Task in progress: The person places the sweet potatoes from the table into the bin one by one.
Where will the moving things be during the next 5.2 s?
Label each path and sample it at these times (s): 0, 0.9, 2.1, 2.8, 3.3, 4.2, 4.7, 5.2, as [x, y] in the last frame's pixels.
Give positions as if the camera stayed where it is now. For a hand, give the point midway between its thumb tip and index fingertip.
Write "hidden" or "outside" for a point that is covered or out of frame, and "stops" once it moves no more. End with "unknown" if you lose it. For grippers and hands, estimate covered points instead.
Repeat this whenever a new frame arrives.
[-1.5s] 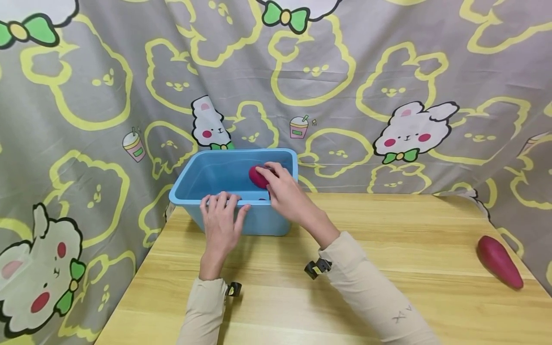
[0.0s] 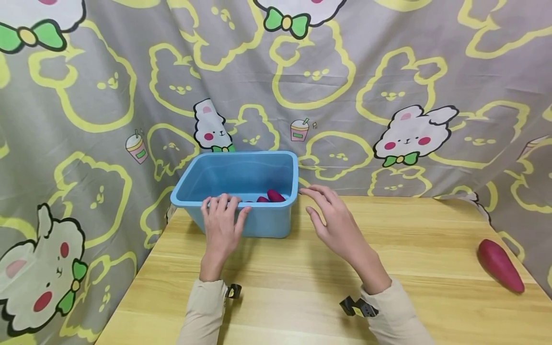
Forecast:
right hand: [304, 201] [344, 197] [400, 189] [440, 193] [459, 202] [489, 224] [498, 236] [499, 249]

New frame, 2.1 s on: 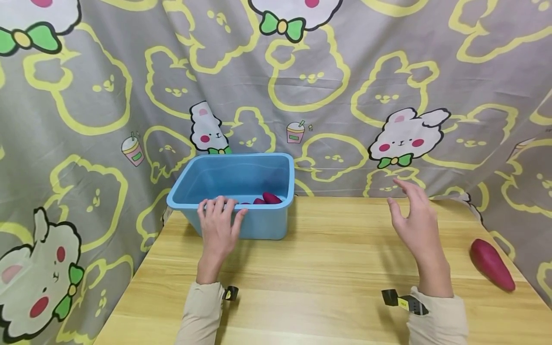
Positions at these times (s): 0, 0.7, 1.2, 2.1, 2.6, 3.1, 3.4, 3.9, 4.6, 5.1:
purple sweet potato: [492, 265] [492, 265] [492, 265] [492, 265] [492, 265] [492, 262] [490, 261] [494, 259] [496, 246] [498, 236]
right hand: [394, 191] [433, 194] [451, 202] [480, 224] [489, 236] [490, 248] [487, 250] [489, 248] [491, 238] [494, 227]

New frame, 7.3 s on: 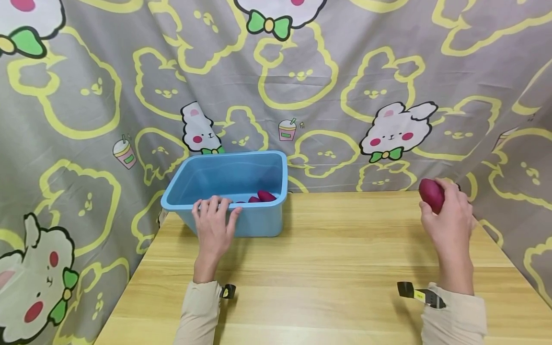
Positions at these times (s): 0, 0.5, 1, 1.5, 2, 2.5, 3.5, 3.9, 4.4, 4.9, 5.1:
purple sweet potato: [434, 196] [423, 195] [409, 194] [401, 194] [393, 194] [386, 194] [373, 195] [367, 195] [355, 195] [341, 196] [334, 194]
right hand: [435, 190] [424, 190] [409, 190] [401, 190] [393, 191] [385, 191] [372, 193] [365, 194] [353, 195] [338, 195] [331, 193]

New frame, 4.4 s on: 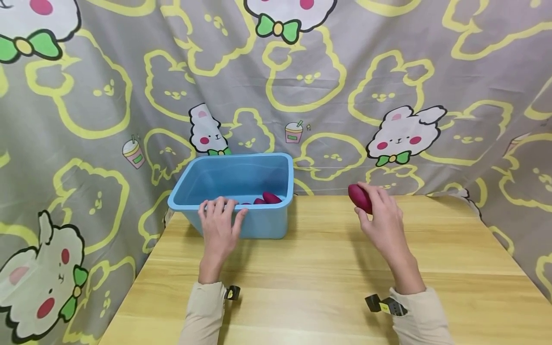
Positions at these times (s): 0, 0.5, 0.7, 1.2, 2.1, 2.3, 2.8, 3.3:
purple sweet potato: [361, 198] [347, 199] [340, 197] [325, 190] [295, 180] [291, 179] [280, 178] [271, 182]
right hand: [360, 198] [345, 198] [338, 196] [321, 190] [291, 179] [287, 178] [277, 177] [269, 181]

